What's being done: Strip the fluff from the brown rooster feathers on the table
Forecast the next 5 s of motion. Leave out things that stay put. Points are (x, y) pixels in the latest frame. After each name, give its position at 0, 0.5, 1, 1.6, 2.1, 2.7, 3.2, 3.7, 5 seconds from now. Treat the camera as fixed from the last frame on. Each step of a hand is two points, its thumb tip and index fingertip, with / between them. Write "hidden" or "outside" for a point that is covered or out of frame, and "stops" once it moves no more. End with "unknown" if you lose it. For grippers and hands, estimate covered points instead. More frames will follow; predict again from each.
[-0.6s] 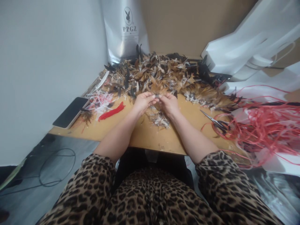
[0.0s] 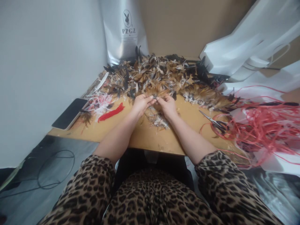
fanned bunch of brown feathers: (156, 92) (155, 92) (154, 92) (157, 95) (162, 96) (155, 88) (156, 89) (157, 88) (215, 98)
left hand: (154, 97)/(152, 97) (154, 97)/(153, 97) (153, 96)/(152, 97) (156, 100)/(155, 97) (159, 101)/(157, 98) (155, 93)/(151, 95) (158, 95)/(154, 98) (159, 99)/(155, 100) (156, 98)/(156, 98)
right hand: (156, 97)/(158, 100) (157, 95)/(159, 98) (168, 88)/(165, 93) (165, 91)/(167, 95) (168, 94)/(169, 95) (156, 98)/(157, 97) (157, 96)/(159, 100) (158, 95)/(159, 100) (211, 101)/(211, 102)

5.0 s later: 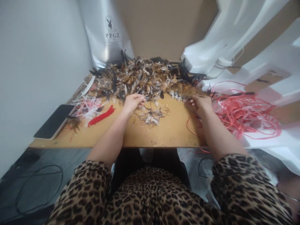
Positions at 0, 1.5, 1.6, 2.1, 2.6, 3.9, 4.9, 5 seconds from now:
dark green-black feather: hidden (139, 94) (139, 94) (136, 89) (133, 83) (118, 87) stops
small bunch of tan-brown feathers: hidden hidden hidden hidden hidden (153, 94) (143, 94) (143, 94)
left hand: (145, 97)/(144, 98) (133, 92)/(134, 92) (134, 92)/(134, 92) (134, 90)/(134, 91) (140, 93)/(138, 94) (140, 96)/(139, 96) (143, 99)/(143, 96) (143, 100)/(143, 96)
right hand: (193, 96)/(193, 97) (150, 89)/(146, 88) (147, 87)/(143, 86) (150, 87)/(149, 88) (138, 96)/(139, 100) (153, 96)/(154, 98) (142, 97)/(144, 97) (142, 97)/(144, 98)

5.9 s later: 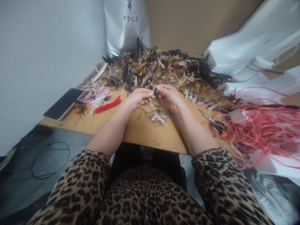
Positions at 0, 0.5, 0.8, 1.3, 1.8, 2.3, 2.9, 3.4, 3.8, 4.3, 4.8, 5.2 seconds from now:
right hand: (156, 88)/(156, 88) (155, 89)/(159, 92) (156, 89)/(159, 92) (154, 91)/(156, 93) (173, 86)/(175, 88) (171, 97)/(168, 95) (160, 87)/(163, 89) (158, 83)/(160, 89) (157, 85)/(159, 89) (155, 87)/(159, 92) (155, 89)/(159, 92) (154, 88)/(156, 91)

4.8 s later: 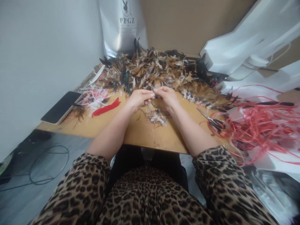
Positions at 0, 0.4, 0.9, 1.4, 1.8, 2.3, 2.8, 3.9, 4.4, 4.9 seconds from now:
small bunch of tan-brown feathers: (154, 87) (153, 86) (148, 84) (149, 85) (151, 86) (149, 85) (151, 85) stops
left hand: (155, 95)/(154, 95) (155, 95)/(154, 95) (152, 90)/(150, 91) (152, 91)/(151, 92) (154, 93)/(154, 94) (152, 92)/(151, 93) (154, 93)/(152, 94) (153, 94)/(154, 94) (152, 94)/(153, 94) (154, 96)/(154, 97)
right hand: (154, 90)/(158, 93) (153, 89)/(155, 92) (170, 92)/(169, 92) (165, 91)/(164, 91) (165, 84)/(167, 84) (159, 87)/(162, 88) (157, 101)/(158, 102) (152, 89)/(151, 91) stops

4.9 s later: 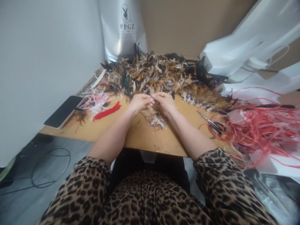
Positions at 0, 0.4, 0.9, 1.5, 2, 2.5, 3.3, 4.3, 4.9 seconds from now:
right hand: (151, 95)/(152, 97) (170, 92)/(169, 93) (165, 98)/(163, 97) (164, 87)/(166, 88) (153, 94)/(155, 95) (155, 93)/(159, 96) (152, 96)/(155, 97) (161, 101)/(160, 103) (159, 92)/(160, 93)

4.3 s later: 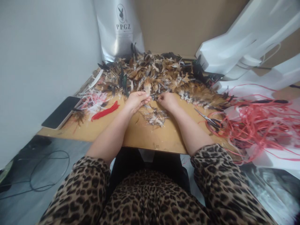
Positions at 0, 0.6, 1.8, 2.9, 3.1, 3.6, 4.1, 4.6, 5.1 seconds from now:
right hand: (159, 100)/(158, 102) (156, 91)/(157, 91) (152, 91)/(153, 85) (151, 91)/(154, 93) (152, 91)/(154, 92) (150, 92)/(152, 93) (150, 92)/(153, 95) (167, 101)/(168, 102) (164, 105)/(166, 105)

